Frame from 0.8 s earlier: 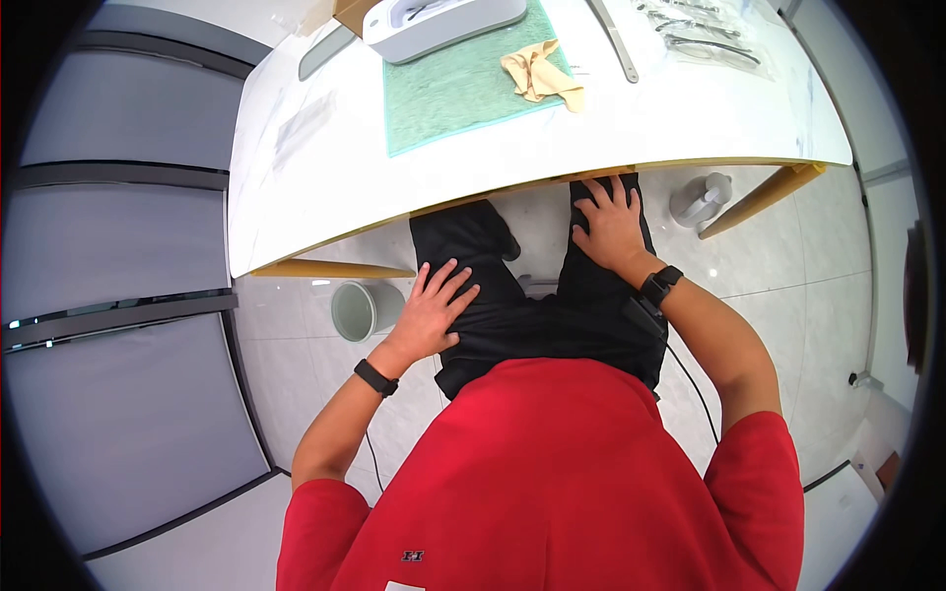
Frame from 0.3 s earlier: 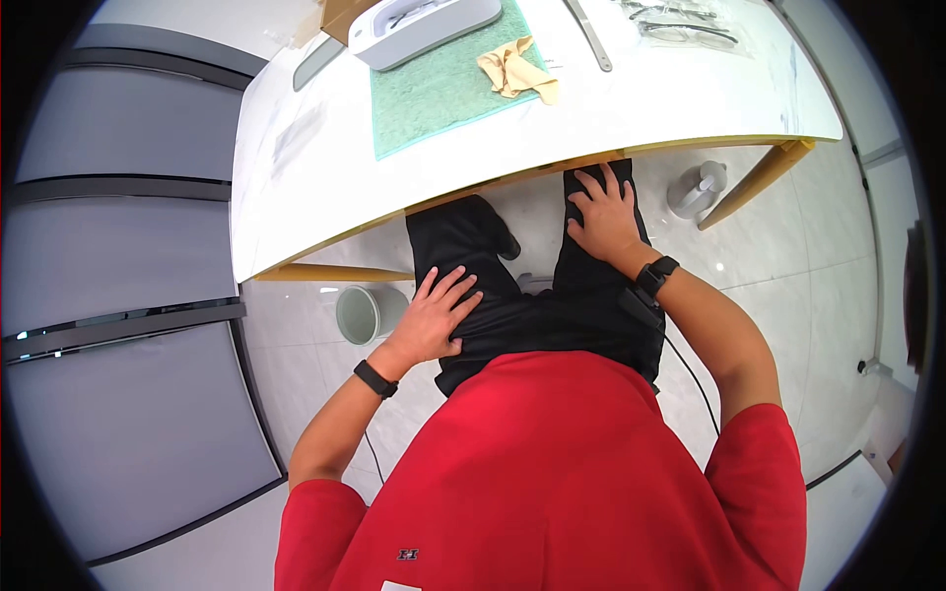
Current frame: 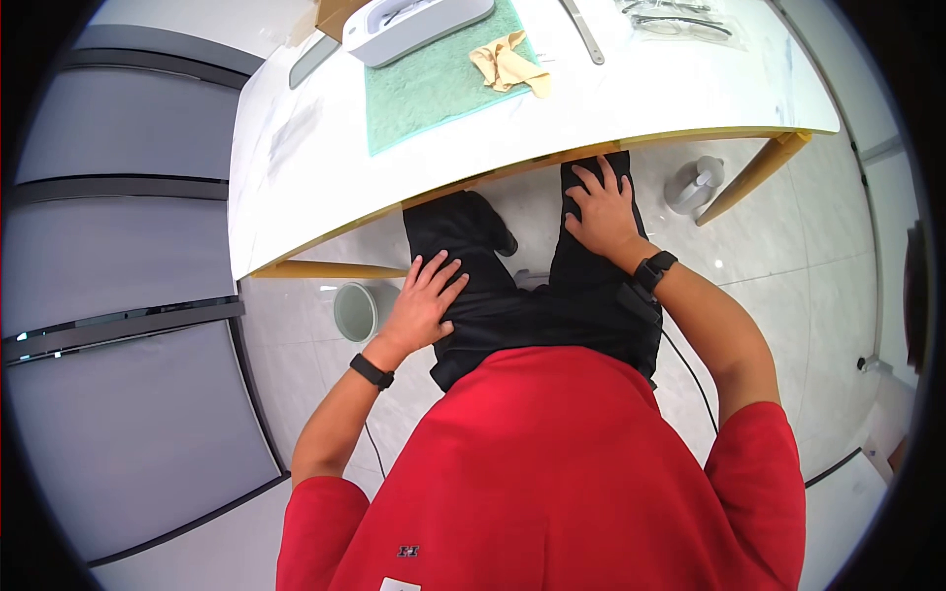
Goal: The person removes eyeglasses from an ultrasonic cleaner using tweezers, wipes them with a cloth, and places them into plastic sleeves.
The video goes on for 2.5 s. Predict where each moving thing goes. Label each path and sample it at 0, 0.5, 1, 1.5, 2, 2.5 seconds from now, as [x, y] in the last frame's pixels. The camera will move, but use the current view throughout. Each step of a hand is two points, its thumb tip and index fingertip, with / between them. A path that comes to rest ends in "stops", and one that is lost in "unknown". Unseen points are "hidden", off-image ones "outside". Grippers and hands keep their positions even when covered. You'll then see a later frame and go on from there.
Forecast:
left hand: [446, 326]/[467, 282] [457, 354]/[449, 338] [457, 358]/[455, 357] [447, 355]/[438, 350] [446, 340]/[441, 347] [449, 357]/[443, 355]

